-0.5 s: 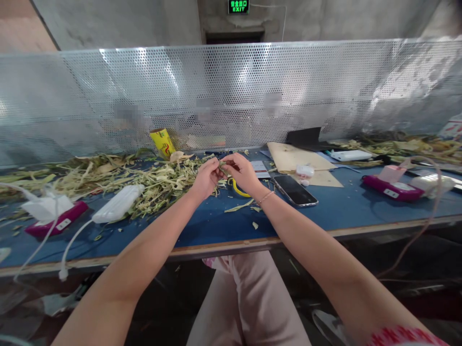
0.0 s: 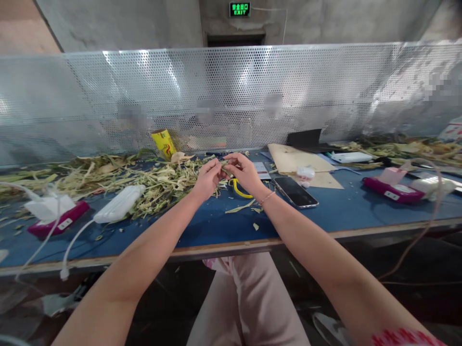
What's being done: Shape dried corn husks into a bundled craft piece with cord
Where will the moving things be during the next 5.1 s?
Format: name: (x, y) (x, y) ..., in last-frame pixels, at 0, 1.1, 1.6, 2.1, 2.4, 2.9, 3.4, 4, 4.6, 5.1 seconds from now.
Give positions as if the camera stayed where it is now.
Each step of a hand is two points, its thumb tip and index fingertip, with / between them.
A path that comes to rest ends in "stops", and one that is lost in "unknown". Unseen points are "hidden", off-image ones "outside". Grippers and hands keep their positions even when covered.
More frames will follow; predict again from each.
small green husk bundle: (224, 170) (226, 171) (217, 176) (223, 172) (222, 173) (221, 173) (221, 175) (204, 174) (205, 166) (205, 165)
left hand: (224, 164)/(219, 173) (225, 165)/(220, 171) (214, 163)/(212, 171) (225, 173)/(224, 167) (221, 166)/(223, 167) (218, 168)/(221, 167) (218, 171)/(221, 172) (205, 166)/(202, 167) (213, 166)/(207, 161) (212, 164)/(208, 161)
right hand: (225, 167)/(223, 160) (224, 166)/(225, 166) (218, 178)/(220, 172) (225, 177)/(226, 182) (223, 178)/(223, 178) (222, 178)/(222, 177) (222, 179)/(222, 182) (222, 180)/(223, 187) (226, 175)/(230, 176) (225, 170)/(228, 178)

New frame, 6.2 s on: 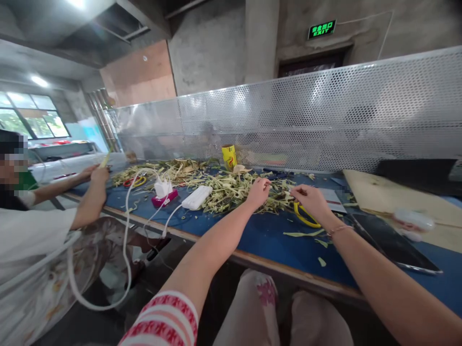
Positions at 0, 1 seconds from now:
left hand: (268, 185)/(271, 185) (277, 188)/(274, 180)
right hand: (290, 191)/(290, 195) (292, 188)/(288, 183)

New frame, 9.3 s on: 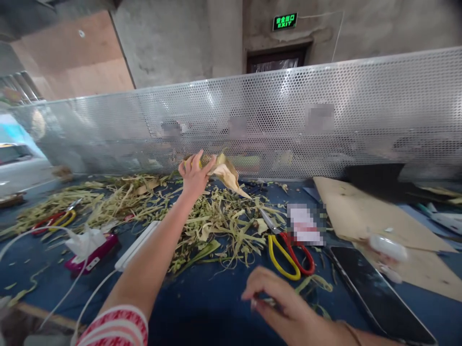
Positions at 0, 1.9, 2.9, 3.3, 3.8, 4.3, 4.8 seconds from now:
large pale dried corn husk: (226, 174) (249, 224) (248, 222) (247, 224) (250, 219) (234, 209) (224, 202)
left hand: (208, 172)/(214, 159) (245, 249)/(246, 234) (244, 245)/(243, 232) (242, 244)/(244, 235) unknown
right hand: (254, 303)/(243, 303) (260, 196)/(253, 205) (260, 195)/(258, 206) (259, 196)/(258, 206) (249, 205)/(247, 209) (247, 211)/(247, 211) (228, 264)/(228, 271)

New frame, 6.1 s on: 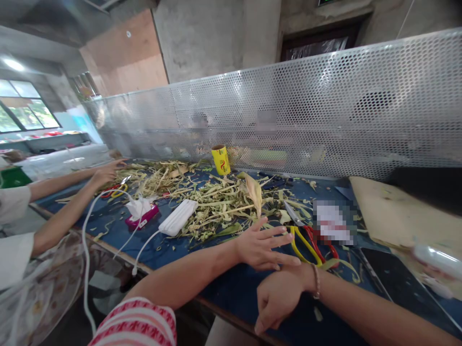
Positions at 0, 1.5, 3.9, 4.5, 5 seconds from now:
left hand: (277, 272)/(295, 263) (264, 266)/(287, 270) unknown

